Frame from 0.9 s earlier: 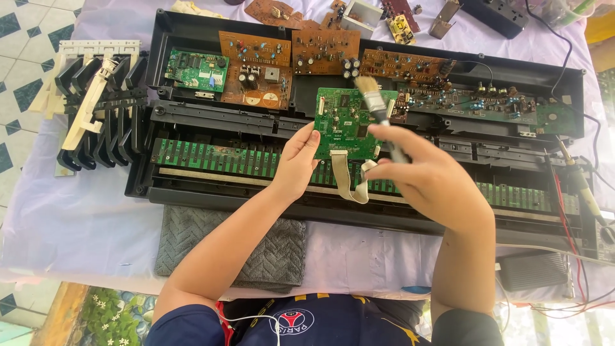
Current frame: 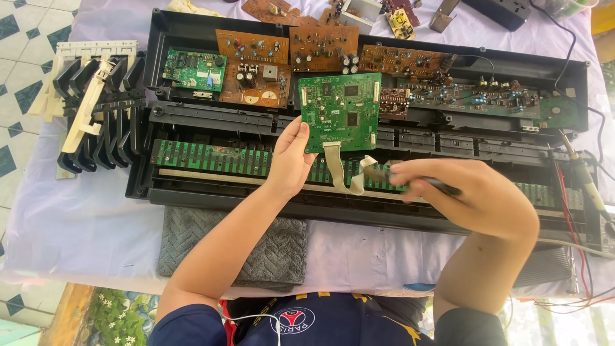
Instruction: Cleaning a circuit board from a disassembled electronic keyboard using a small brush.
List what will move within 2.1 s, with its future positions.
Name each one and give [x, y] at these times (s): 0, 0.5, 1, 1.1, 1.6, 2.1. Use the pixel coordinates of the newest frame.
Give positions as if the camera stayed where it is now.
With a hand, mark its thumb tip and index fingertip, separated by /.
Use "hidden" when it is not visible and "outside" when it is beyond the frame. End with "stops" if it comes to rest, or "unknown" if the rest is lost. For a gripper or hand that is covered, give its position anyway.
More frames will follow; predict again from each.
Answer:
green circuit board with ribbon cable: [339, 112] [366, 138] [374, 160] [372, 164] [425, 186] [387, 183]
small black-handled brush: [404, 179] [461, 136] [433, 172] [430, 179] [484, 223] [428, 213]
left hand: [306, 129]/[305, 115] [326, 143]/[337, 131] [336, 157]/[346, 149] [336, 159]/[344, 150] [371, 206]/[365, 183] [336, 175]/[343, 180]
right hand: [420, 183]/[399, 170] [447, 121]/[431, 112] [408, 160]/[408, 168] [406, 165]/[409, 172] [464, 199]/[458, 219] [416, 199]/[425, 226]

